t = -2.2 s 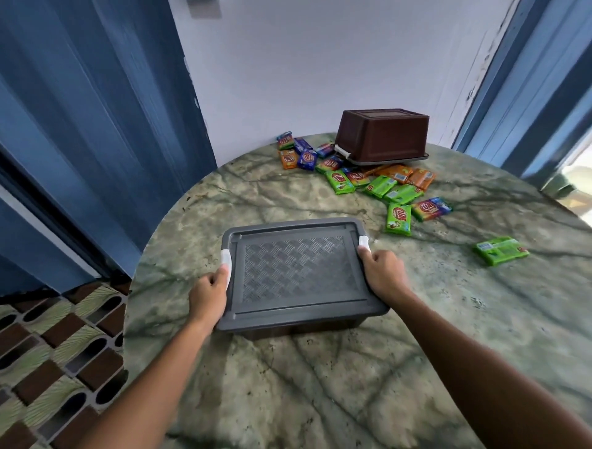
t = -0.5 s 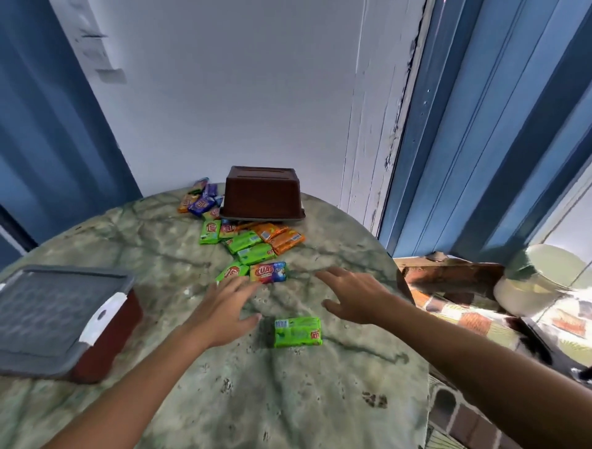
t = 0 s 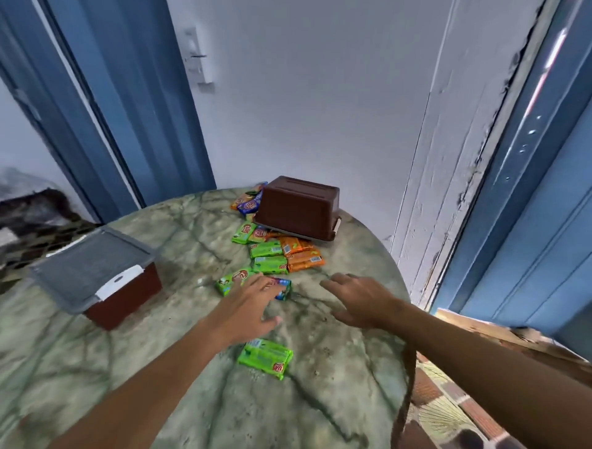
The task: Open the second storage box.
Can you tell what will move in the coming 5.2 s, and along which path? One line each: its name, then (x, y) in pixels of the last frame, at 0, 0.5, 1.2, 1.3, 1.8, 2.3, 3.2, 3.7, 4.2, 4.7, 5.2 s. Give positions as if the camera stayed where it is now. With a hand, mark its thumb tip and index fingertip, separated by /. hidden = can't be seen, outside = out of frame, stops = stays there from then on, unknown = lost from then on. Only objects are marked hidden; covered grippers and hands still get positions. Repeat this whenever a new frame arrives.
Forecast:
brown plastic storage box: (299, 207) (299, 207) (299, 207) (302, 210) (299, 210) (291, 247) (219, 324) (182, 417) outside (190, 448) (190, 448)
gray plastic lid: (291, 233) (291, 233) (301, 240) (302, 241) (309, 247) (276, 208) (201, 275) (146, 361) (142, 413) (137, 420) (140, 416)
left hand: (283, 316)/(284, 282) (296, 285)/(299, 262) (310, 206)/(302, 211) (302, 198)/(297, 206) (291, 188)/(282, 203) (226, 209)/(251, 212) (192, 306)/(174, 310) (40, 446)/outside outside outside outside
right hand: (330, 309)/(322, 280) (352, 285)/(338, 264) (345, 185)/(343, 185) (335, 179)/(332, 179) (312, 177)/(312, 184) (308, 179)/(294, 192) (244, 271)/(244, 273) (203, 316)/(195, 326) (195, 351)/(204, 333) (200, 340)/(210, 344) (213, 330)/(203, 321)

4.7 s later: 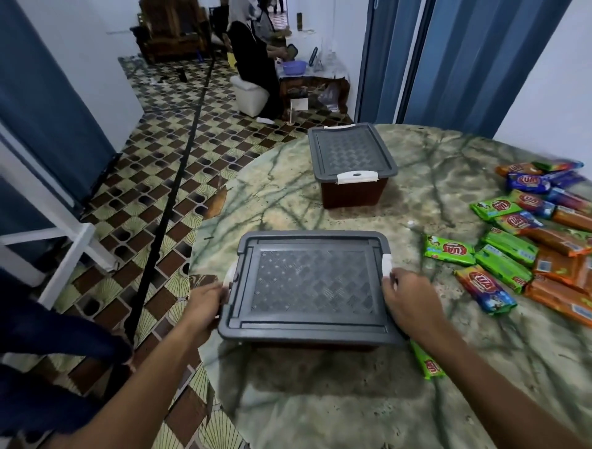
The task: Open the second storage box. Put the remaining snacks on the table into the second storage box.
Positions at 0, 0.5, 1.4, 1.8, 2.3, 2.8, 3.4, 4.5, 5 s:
brown plastic storage box: (313, 344) (313, 344) (313, 344) (313, 344) (311, 302) (371, 425) (379, 432) stops
gray plastic lid: (312, 285) (313, 284) (253, 228) stops
green snack packet: (428, 362) (428, 362) (428, 362) (428, 362) (428, 362) (428, 362) (428, 362) (441, 311) (356, 390)
rainbow snack packet: (485, 289) (485, 289) (485, 289) (485, 289) (485, 289) (485, 289) (485, 289) (490, 315) (394, 414)
left hand: (223, 292)/(236, 293) (227, 278)/(225, 273) (193, 227)/(193, 228) (230, 226)/(231, 224) (267, 238)/(273, 250) (339, 314)/(346, 330) (397, 307)/(406, 283) (448, 333)/(473, 301) (360, 401)/(368, 384)
right hand: (388, 274)/(391, 285) (404, 278)/(400, 262) (292, 204)/(295, 207) (310, 212)/(313, 202) (384, 241)/(395, 263) (501, 421)/(498, 441) (550, 385)/(549, 392) (498, 342)/(528, 324) outside/(428, 421)

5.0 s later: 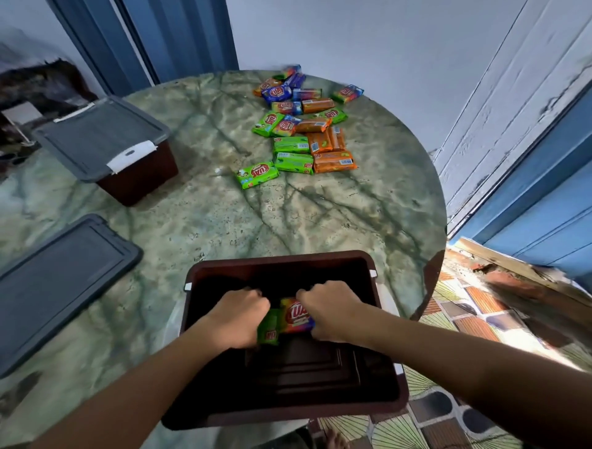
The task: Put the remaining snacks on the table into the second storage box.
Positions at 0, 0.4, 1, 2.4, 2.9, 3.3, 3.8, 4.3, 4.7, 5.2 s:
brown plastic storage box: (285, 341) (285, 341) (296, 310) (359, 201) stops
green snack packet: (264, 327) (328, 196) stops
rainbow snack packet: (301, 315) (360, 186) stops
green snack packet: (294, 163) (294, 163) (294, 163) (294, 163) (299, 171) (300, 172) (326, 162) (340, 235) (334, 242) (334, 242)
orange snack packet: (334, 162) (334, 162) (334, 162) (334, 162) (321, 173) (322, 171) (354, 150) (370, 225) (375, 228) (375, 228)
left hand: (260, 331)/(259, 314) (215, 262)/(208, 240) (212, 263)/(230, 274) (292, 151)/(286, 162) (300, 173)/(301, 158) (300, 172)/(298, 157) (347, 156)/(327, 141) (350, 214)/(340, 203) (320, 128)/(317, 128) (296, 155)/(295, 136)
right hand: (316, 322)/(307, 297) (342, 251)/(344, 235) (359, 258)/(347, 258) (379, 128)/(375, 127) (322, 155)/(318, 157) (321, 163)/(322, 154) (367, 144)/(347, 119) (376, 206)/(361, 193) (348, 113)/(339, 112) (302, 130)/(308, 121)

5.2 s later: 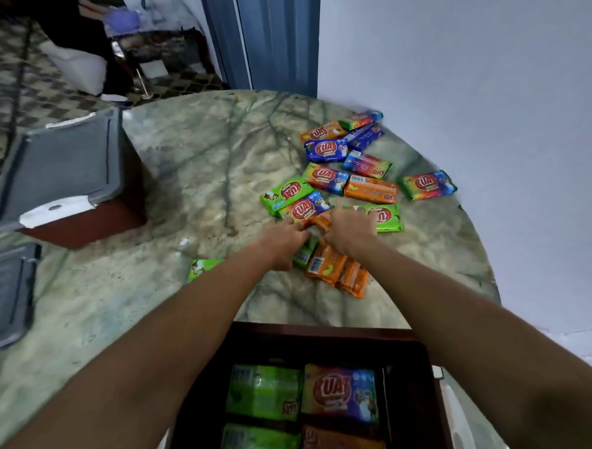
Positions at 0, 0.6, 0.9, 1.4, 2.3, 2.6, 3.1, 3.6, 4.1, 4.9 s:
green snack packet: (298, 248) (266, 395) (272, 401) (259, 405) (259, 405) (259, 405) (274, 378) (272, 360) (268, 352) (270, 336)
orange snack packet: (326, 220) (350, 384) (333, 404) (336, 408) (336, 408) (336, 408) (334, 388) (334, 366) (337, 353) (336, 340)
green snack packet: (204, 269) (204, 269) (204, 269) (214, 305) (248, 418) outside outside outside outside (275, 394)
orange snack packet: (327, 262) (327, 262) (327, 262) (327, 262) (333, 441) outside outside outside outside (335, 411)
left hand: (292, 264)/(308, 231) (261, 439)/(274, 362) (265, 412)/(274, 376) (249, 272)/(269, 260) outside/(258, 389) outside/(268, 424) (262, 405)/(274, 362) (266, 393)/(281, 361) outside/(307, 388) outside/(305, 371)
right hand: (317, 231)/(337, 217) (366, 434)/(336, 357) outside/(329, 394) (325, 260)/(307, 251) outside/(318, 415) outside/(317, 402) (337, 415)/(339, 362) (350, 411)/(340, 355) outside/(312, 389) outside/(322, 375)

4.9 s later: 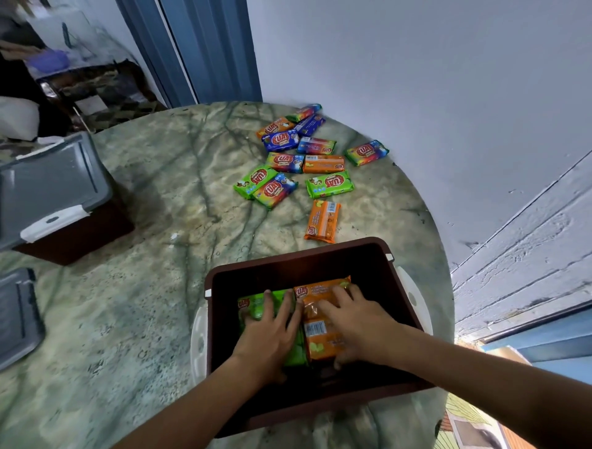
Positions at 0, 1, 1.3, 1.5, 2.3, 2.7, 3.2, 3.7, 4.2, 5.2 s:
brown plastic storage box: (313, 333) (313, 333) (311, 331) (314, 325) (350, 283) (350, 283) (350, 283) (350, 283) (355, 277) (326, 213)
green snack packet: (266, 305) (283, 304) (283, 304) (283, 304) (283, 304) (283, 304) (283, 304) hidden hidden hidden
orange snack packet: (323, 293) (337, 292) (337, 292) (337, 292) (337, 292) (337, 292) (337, 292) hidden hidden hidden
orange snack packet: (333, 336) (353, 319) stops
orange snack packet: (323, 220) (323, 220) (323, 220) (323, 220) (323, 220) (323, 224) (320, 215) (306, 267) (284, 261) (284, 261)
green snack packet: (329, 184) (329, 184) (329, 184) (329, 184) (329, 184) (320, 191) (374, 207) (348, 259) (338, 248) (338, 248)
left hand: (288, 371)/(301, 297) (280, 280)/(281, 261) (209, 272)/(223, 297) (220, 269)/(244, 283) (322, 194)/(308, 194) (340, 217)/(322, 207) (341, 222)/(332, 181) (309, 264)/(309, 255) (260, 244)/(271, 261) (227, 180)/(226, 187)
right hand: (332, 357)/(315, 294) (346, 264)/(338, 251) (373, 238)/(370, 267) (375, 240)/(365, 259) (364, 158)/(364, 160) (331, 192)/(322, 173) (396, 213)/(377, 179) (376, 258)/(357, 246) (421, 205)/(420, 225) (355, 139)/(359, 152)

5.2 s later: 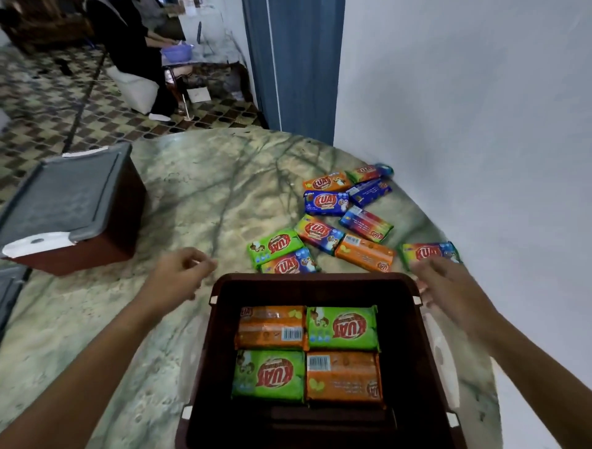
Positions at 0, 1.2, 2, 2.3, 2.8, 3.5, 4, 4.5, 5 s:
orange snack packet: (271, 327) hidden (284, 314) (284, 314) (283, 315) (282, 318) (281, 320) (279, 322) (263, 346)
green snack packet: (342, 328) hidden (341, 313) (340, 312) (340, 314) (338, 317) (338, 319) (337, 321) (334, 345)
green snack packet: (275, 246) (283, 326) (282, 369) (281, 368) (286, 368) (286, 369) (287, 370) (285, 370) (258, 391)
orange snack packet: (364, 253) (337, 353) (331, 371) (327, 367) (323, 367) (323, 369) (323, 369) (323, 368) (339, 391)
left hand: (217, 260)/(215, 267) (272, 370)/(297, 296) (277, 391)/(288, 310) (277, 392)/(286, 313) (282, 369)/(289, 311) unknown
right hand: (406, 261)/(407, 278) (344, 386)/(316, 317) (334, 404)/(323, 302) (327, 379)/(322, 299) (320, 387)/(322, 297) (321, 389)/(323, 298) (322, 390)/(324, 299) (322, 389)/(323, 298) (379, 322)/(384, 288)

